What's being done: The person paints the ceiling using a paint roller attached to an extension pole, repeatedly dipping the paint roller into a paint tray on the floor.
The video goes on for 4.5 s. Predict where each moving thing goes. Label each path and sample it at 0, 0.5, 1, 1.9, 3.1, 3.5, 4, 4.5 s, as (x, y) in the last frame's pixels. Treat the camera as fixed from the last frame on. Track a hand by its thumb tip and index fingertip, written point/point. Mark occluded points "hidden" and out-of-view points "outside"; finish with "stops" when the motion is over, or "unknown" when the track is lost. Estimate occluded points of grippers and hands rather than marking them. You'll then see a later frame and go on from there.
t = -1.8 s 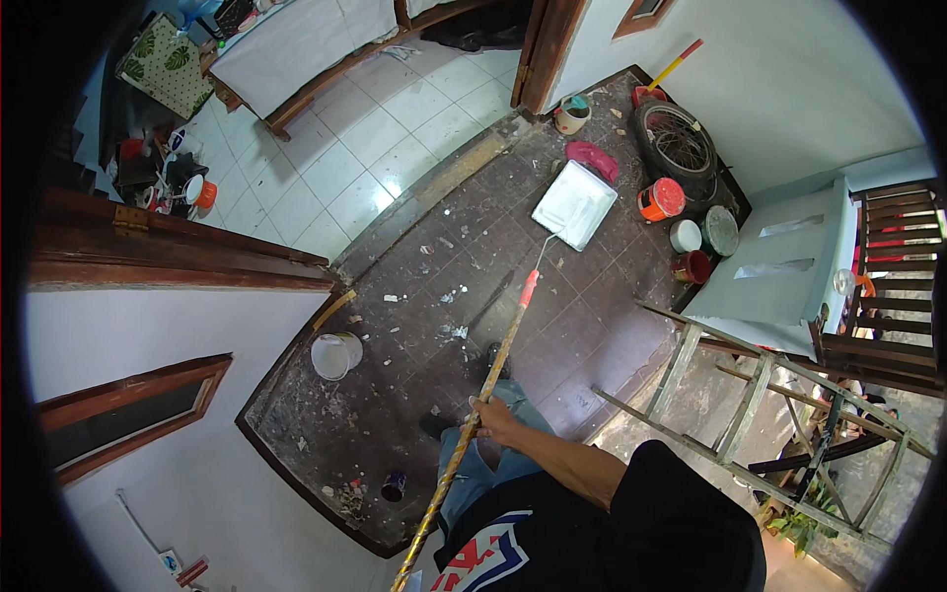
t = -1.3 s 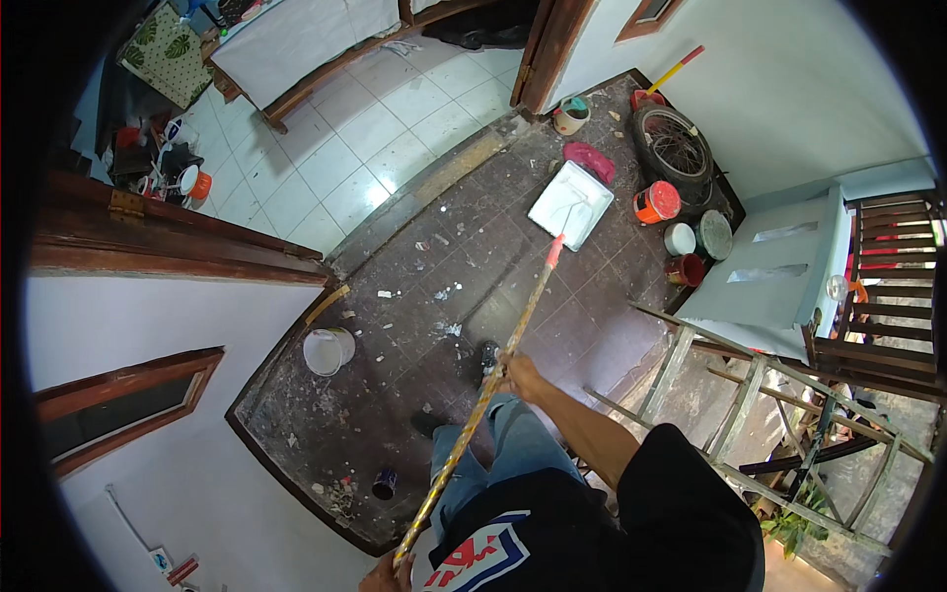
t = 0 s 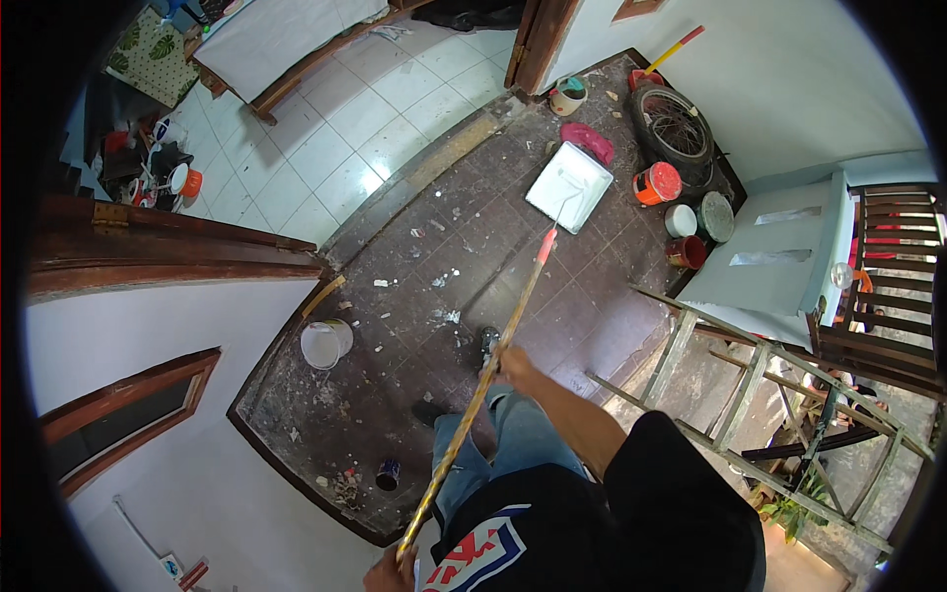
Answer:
paint roller on yellow extension pole: (493, 366) (502, 386) (511, 326) (902, 414) hidden hidden hidden hidden
left hand: (410, 559)/(396, 551) outside/(390, 589) (380, 526)/(368, 518) (457, 438)/(453, 407) unknown
right hand: (491, 344)/(491, 352) (486, 396)/(487, 400) (480, 373)/(477, 369) (627, 470)/(622, 452) unknown

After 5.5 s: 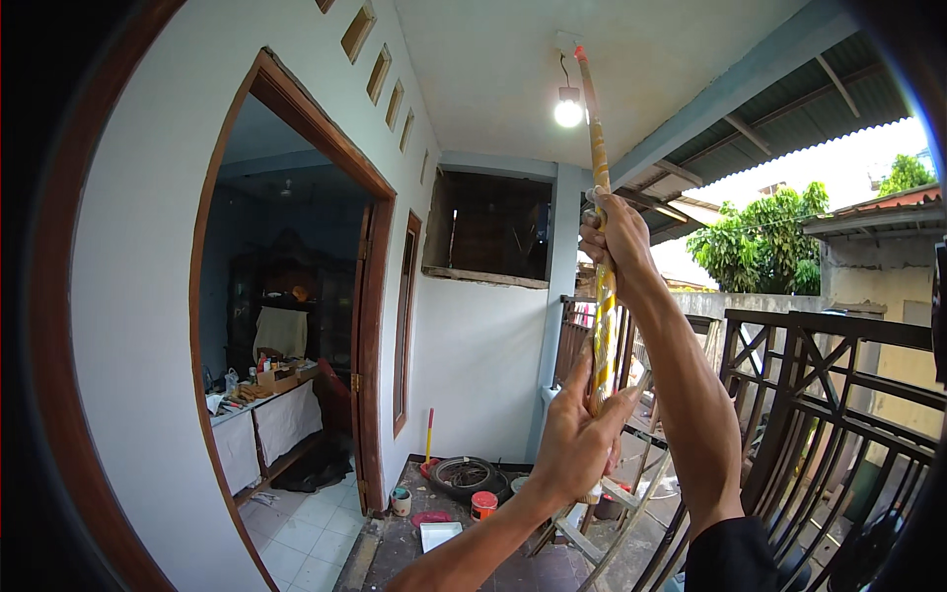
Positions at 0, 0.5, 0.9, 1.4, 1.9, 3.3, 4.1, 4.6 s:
paint roller on yellow extension pole: (602, 184) (600, 176) (644, 160) (590, 201) (554, 203) (542, 194) (536, 184) (543, 193)
left hand: (637, 390)/(604, 338) (641, 375)/(614, 326) (693, 521)/(639, 424) (613, 440)/(581, 377) (565, 374)/(545, 328) (553, 378)/(535, 330) (546, 409)/(528, 352) (555, 383)/(534, 333)
right hand: (603, 189)/(605, 205) (599, 184)/(602, 200) (668, 183)/(638, 195) (596, 212)/(586, 223) (556, 207)/(558, 221) (547, 197)/(550, 215) (543, 196)/(548, 215) (550, 202)/(550, 216)

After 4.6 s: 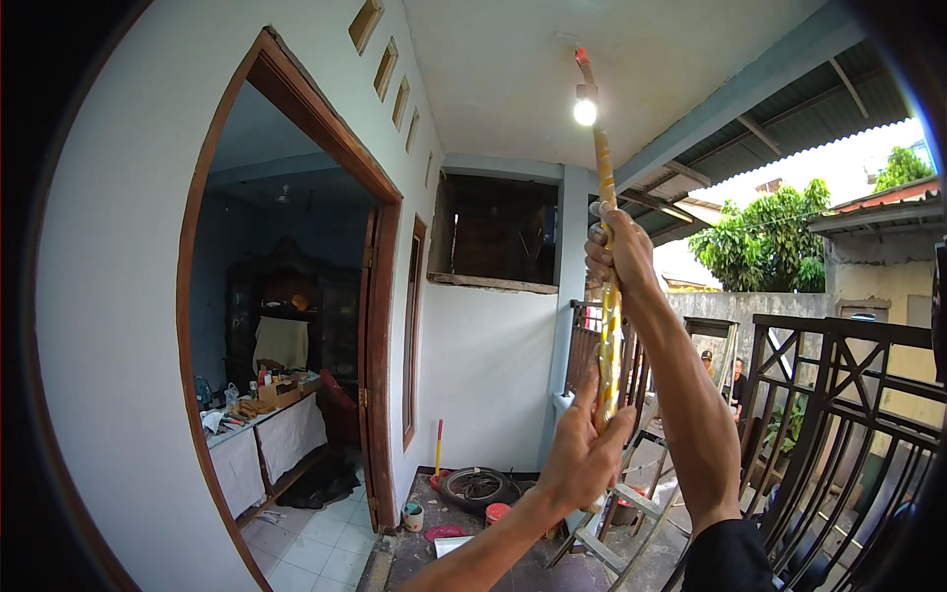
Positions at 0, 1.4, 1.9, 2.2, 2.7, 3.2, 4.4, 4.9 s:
paint roller on yellow extension pole: (608, 195) (676, 246) (702, 217) (772, 210) (765, 218) (686, 224) (709, 219) (670, 226)
left hand: (634, 413)/(601, 356) (694, 426)/(665, 391) (732, 397)/(699, 354) (798, 458)/(759, 401) (781, 469)/(743, 412) (707, 399)/(677, 356) (738, 422)/(709, 374) (697, 377)/(671, 339)
right hand: (609, 206)/(607, 222) (668, 259)/(669, 275) (693, 221)/(691, 234) (767, 216)/(742, 217) (756, 230)/(744, 244) (676, 228)/(676, 243) (702, 228)/(703, 242) (663, 230)/(663, 241)

